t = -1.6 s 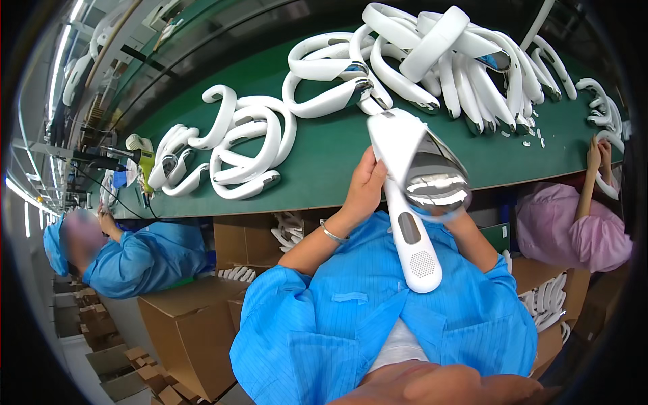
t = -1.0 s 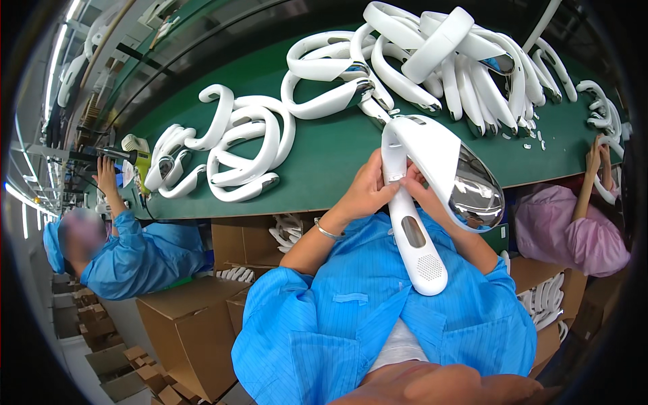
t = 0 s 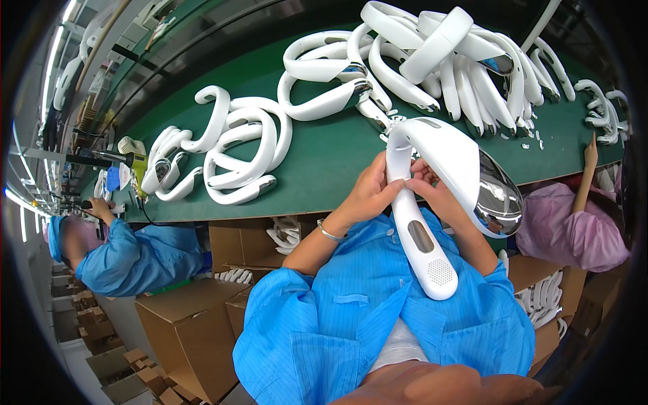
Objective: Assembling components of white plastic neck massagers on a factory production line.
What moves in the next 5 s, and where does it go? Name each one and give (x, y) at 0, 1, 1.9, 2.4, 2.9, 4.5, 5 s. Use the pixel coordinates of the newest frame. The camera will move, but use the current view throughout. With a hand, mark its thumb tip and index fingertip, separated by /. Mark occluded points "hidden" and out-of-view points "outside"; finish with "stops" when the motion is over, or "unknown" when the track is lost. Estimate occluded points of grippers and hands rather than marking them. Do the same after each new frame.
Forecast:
white neck massager with chrome tips: (430, 172) (451, 189) (506, 227) (504, 243) (506, 227) (442, 157) (592, 112)
left hand: (402, 185)/(403, 151) (412, 204)/(407, 161) (466, 218)/(472, 186) (469, 229)/(471, 199) (467, 225)/(469, 193) (461, 173)/(458, 160) (408, 129)/(407, 109)
right hand: (412, 186)/(413, 177) (420, 200)/(416, 185) (484, 219)/(479, 200) (481, 217)/(475, 202) (476, 215)/(469, 201) (474, 232)/(482, 208) (556, 144)/(565, 131)

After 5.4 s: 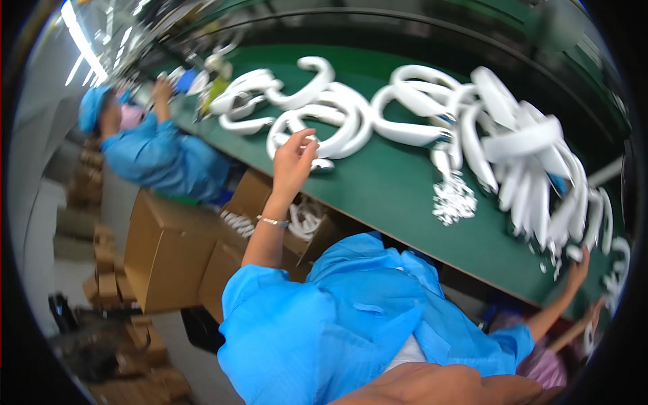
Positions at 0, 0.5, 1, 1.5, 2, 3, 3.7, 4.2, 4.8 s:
white neck massager with chrome tips: (597, 218) (590, 197) (590, 197) hidden hidden hidden hidden hidden hidden
white neck massager with chrome tips: (235, 89) (232, 95) (218, 72) (318, 115) (427, 178) (463, 211) (463, 215) (462, 231) (476, 194)
small white plastic cover: hidden hidden hidden hidden (457, 198) (429, 212) (431, 210) hidden hidden
left hand: (312, 147)/(311, 135) (210, 102)/(198, 107) (195, 101)/(188, 96) (300, 123)/(319, 127) (431, 196)/(438, 178) (430, 222)/(444, 190) (431, 219)/(441, 191) (432, 218)/(441, 190) (460, 189)/(469, 169)
right hand: (578, 264)/(585, 250) (581, 271)/(589, 261) (477, 212)/(474, 198) (462, 207)/(460, 197) (462, 205)/(462, 198) (433, 227)/(435, 212) (438, 221)/(439, 217) (443, 221)/(463, 199) (463, 253)/(449, 230)

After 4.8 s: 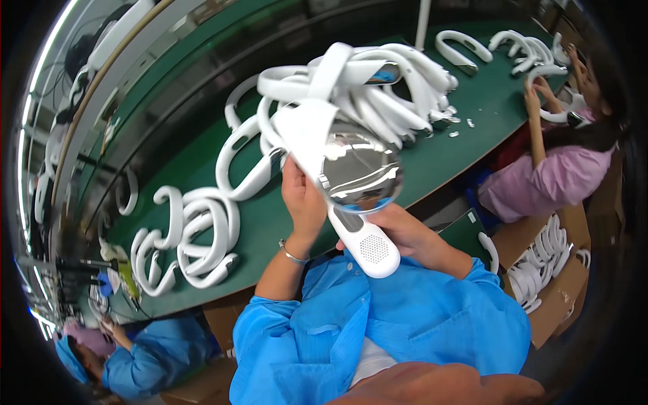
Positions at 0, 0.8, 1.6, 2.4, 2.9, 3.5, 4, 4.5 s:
white neck massager with chrome tips: (334, 167) (482, 62) (463, 39) hidden hidden hidden hidden hidden
white neck massager with chrome tips: (241, 99) (264, 89) (231, 44) (375, 21) (485, 15) (464, 63) (463, 54) (456, 63)
white neck massager with chrome tips: (128, 192) (128, 192) (128, 192) (128, 192) (128, 192) (128, 192) (128, 192) (171, 134)
left hand: (322, 177)/(314, 156) (264, 91)/(247, 92) (215, 72)/(201, 61) (364, 63)/(319, 30) (281, 41)/(258, 38) (284, 80)/(267, 76) (217, 115)/(212, 112) (182, 151)/(177, 148)
right hand: (368, 215)/(345, 210) (493, 83)/(489, 95) (449, 60)/(448, 47) (389, 116)/(404, 38) (466, 45)/(468, 35) (461, 70)/(461, 63) (469, 69)/(472, 62) (440, 119)/(438, 108)

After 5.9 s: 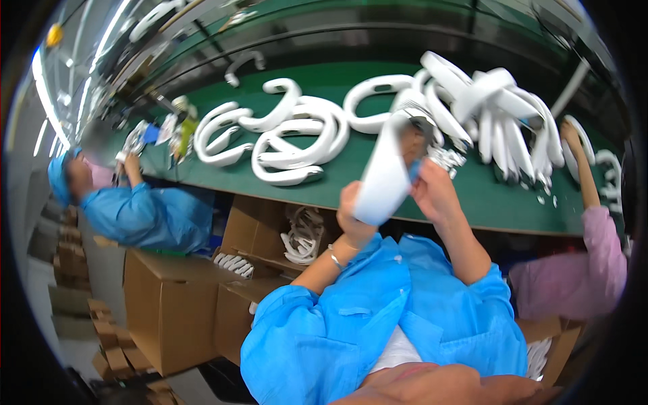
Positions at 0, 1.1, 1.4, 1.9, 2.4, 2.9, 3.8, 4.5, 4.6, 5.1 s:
white neck massager with chrome tips: (390, 162) (370, 201) (366, 213) (411, 206) (430, 206) (441, 216) (427, 168) (597, 159) (591, 162) (585, 170)
white neck massager with chrome tips: (244, 64) (244, 64) (244, 64) (244, 64) (244, 64) (244, 64) (244, 64) (244, 64) (244, 64) (337, 53)
small white plastic cover: hidden (379, 214) (392, 209) (394, 216) (406, 219) hidden hidden hidden hidden hidden
left hand: (384, 207)/(366, 197) (382, 206)/(386, 192) (380, 228)/(385, 198) (395, 224)/(392, 187) (405, 226)/(402, 192) (411, 222)/(406, 191) (410, 181)/(406, 158) (426, 66)/(421, 55) (374, 59)/(367, 55) (324, 55)/(316, 52)
right hand: (420, 167)/(413, 165) (388, 218)/(381, 215) (399, 211)/(395, 210) (404, 227)/(405, 203) (413, 222)/(414, 217) (422, 218)/(422, 209) (503, 249)/(475, 199) (590, 200)/(589, 195) (588, 202)/(585, 196) (583, 214)/(586, 217)

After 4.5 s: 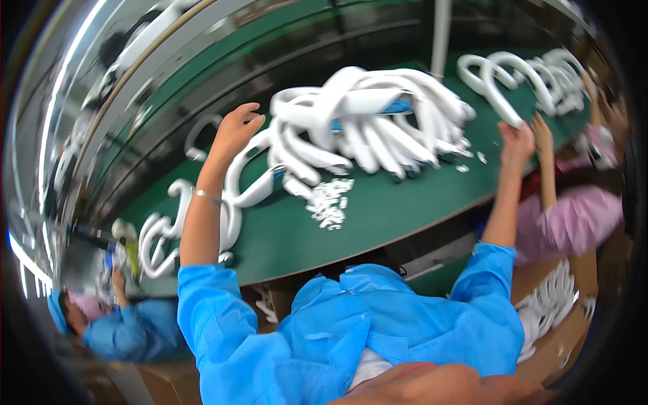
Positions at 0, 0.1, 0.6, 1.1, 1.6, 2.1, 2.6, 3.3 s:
white neck massager with chrome tips: (509, 83) (507, 87) (503, 100) stops
white neck massager with chrome tips: (200, 135) (200, 135) (217, 128) (226, 124) (210, 122) (248, 171) (355, 235) (317, 228)
small white plastic cover: hidden hidden hidden hidden (357, 190) (357, 194) (369, 183) (343, 159)
left hand: (262, 120)/(259, 109) (226, 135)/(223, 131) (207, 136)/(200, 135) (214, 139)/(215, 138) (217, 152)/(229, 151) (259, 184)/(264, 182) (321, 232)/(312, 211) (307, 259)/(308, 238)
right hand: (524, 127)/(520, 123) (526, 127)/(518, 123) (524, 143)/(530, 142) (365, 199)/(357, 186) (370, 195)/(366, 192) (366, 196)/(361, 194) (377, 191)/(370, 194) (356, 165)/(349, 157)

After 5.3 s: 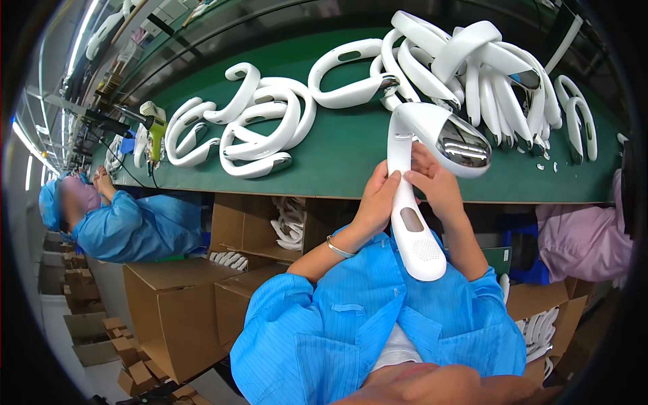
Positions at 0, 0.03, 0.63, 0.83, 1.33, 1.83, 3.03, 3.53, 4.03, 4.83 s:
white neck massager with chrome tips: (420, 162) (420, 162) (433, 167) (434, 166) (443, 193) (444, 200) (601, 122) (580, 125) stops
white neck massager with chrome tips: (239, 94) (239, 94) (239, 94) (239, 94) (239, 94) (239, 94) (239, 94) (241, 91) (211, 62) (321, 61)
left hand: (398, 177)/(406, 164) (399, 177)/(405, 164) (404, 188)/(402, 157) (406, 185)/(403, 157) (407, 187)/(407, 164) (408, 184)/(410, 166) (303, 114)/(299, 100) (237, 115)/(224, 96) (217, 90)/(197, 77) (300, 101)/(310, 89)
right hand: (409, 181)/(407, 156) (410, 182)/(408, 157) (421, 182)/(418, 171) (413, 179)/(412, 174) (418, 179)/(417, 175) (416, 180)/(414, 173) (588, 145)/(586, 141) (571, 153)/(574, 153) (457, 148)/(449, 135) (442, 151)/(438, 144)

